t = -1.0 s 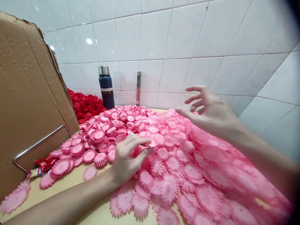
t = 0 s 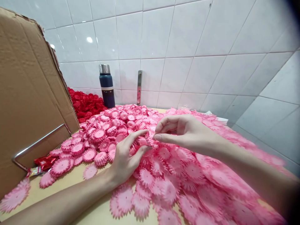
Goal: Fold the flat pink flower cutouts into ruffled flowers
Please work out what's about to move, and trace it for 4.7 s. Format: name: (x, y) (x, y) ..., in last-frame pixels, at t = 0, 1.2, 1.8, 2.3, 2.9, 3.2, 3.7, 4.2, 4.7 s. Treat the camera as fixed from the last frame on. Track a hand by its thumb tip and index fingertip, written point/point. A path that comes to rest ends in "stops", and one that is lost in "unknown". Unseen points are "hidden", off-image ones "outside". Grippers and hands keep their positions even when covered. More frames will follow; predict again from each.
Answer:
right hand: (156, 141)/(156, 137) (157, 140)/(160, 136) (154, 145)/(156, 137) (154, 146)/(157, 138) (154, 145)/(157, 137) (155, 141)/(158, 137) (158, 140)/(158, 138) (155, 145)/(156, 138) (158, 141)/(160, 135)

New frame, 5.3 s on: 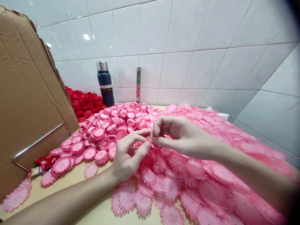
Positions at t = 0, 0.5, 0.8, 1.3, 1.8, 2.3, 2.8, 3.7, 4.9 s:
small stack of pink flower cutouts: (141, 142) (146, 139) (147, 137) (149, 139) (150, 141) (150, 137) (150, 137) (152, 137) (153, 134)
pink flower cutout: (152, 135) (154, 136) (158, 134) (155, 137) (172, 113) hidden hidden hidden hidden
left hand: (148, 143)/(150, 148) (146, 140)/(147, 143) (142, 138)/(144, 142) (148, 143)/(149, 143) (146, 144)/(146, 148) (147, 142)/(152, 140) (149, 142)/(152, 140) (146, 142)/(146, 148) (145, 146)/(149, 146)
right hand: (155, 142)/(157, 138) (162, 138)/(156, 141) (167, 132)/(161, 134) (154, 142)/(159, 140) (176, 115)/(178, 121) (153, 142)/(155, 146) (159, 141)/(156, 146) (165, 137)/(164, 140) (158, 135)/(158, 132)

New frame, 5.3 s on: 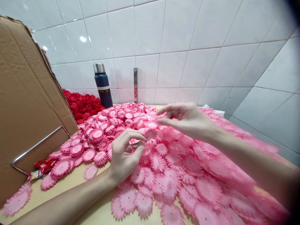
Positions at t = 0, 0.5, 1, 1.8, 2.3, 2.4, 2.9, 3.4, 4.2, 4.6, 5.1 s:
small stack of pink flower cutouts: (150, 135) (146, 133) (147, 133) (146, 133) (145, 132) (145, 132) (145, 132) (141, 138) (143, 135) (146, 135) (145, 132)
left hand: (142, 143)/(147, 144) (140, 140)/(143, 141) (141, 140)/(145, 142) (140, 139)/(145, 140) (150, 150)/(148, 136) (149, 148)/(147, 137) (146, 140)/(146, 140) (147, 143)/(148, 138) (148, 141)/(147, 136) (146, 142)/(148, 141) (145, 138)/(146, 138)
right hand: (159, 120)/(158, 116) (169, 107)/(171, 104) (166, 117)/(168, 118) (170, 111)/(168, 100) (146, 130)/(154, 141) (145, 133)/(151, 143) (156, 133)/(149, 136) (151, 139)/(145, 138) (152, 132)/(153, 127) (150, 139)/(150, 133) (156, 131)/(157, 130)

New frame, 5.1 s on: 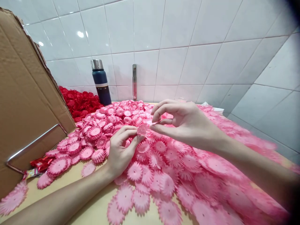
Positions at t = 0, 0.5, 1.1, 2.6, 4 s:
small stack of pink flower cutouts: (143, 130) (144, 133) (144, 133) (135, 138) (138, 139)
pink flower cutout: (154, 124) (148, 132) (163, 111) hidden hidden
left hand: (142, 136)/(144, 136) (143, 137)/(146, 137) (144, 137)/(145, 138) (146, 143)/(145, 129) (147, 147)/(149, 131)
right hand: (154, 129)/(154, 127) (153, 137)/(146, 137) (170, 111)/(169, 114) (151, 141)/(153, 134) (153, 138)/(154, 134)

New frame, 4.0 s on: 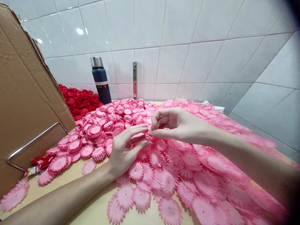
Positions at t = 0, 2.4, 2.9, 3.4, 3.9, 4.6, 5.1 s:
small stack of pink flower cutouts: (138, 137) hidden hidden (134, 128) (134, 123) (151, 115) (154, 117)
pink flower cutout: (150, 128) hidden hidden hidden hidden (168, 108) (167, 110)

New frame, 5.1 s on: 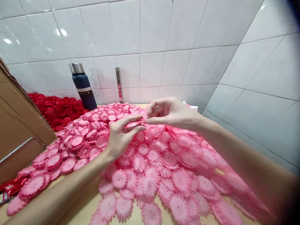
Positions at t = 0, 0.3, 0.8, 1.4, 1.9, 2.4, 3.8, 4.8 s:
right hand: (146, 124)/(148, 119) (147, 125)/(149, 119) (147, 126)/(150, 118) (149, 126)/(150, 119) (148, 127)/(149, 120) (148, 126)/(154, 117) (150, 127)/(154, 116) (151, 131)/(156, 115)

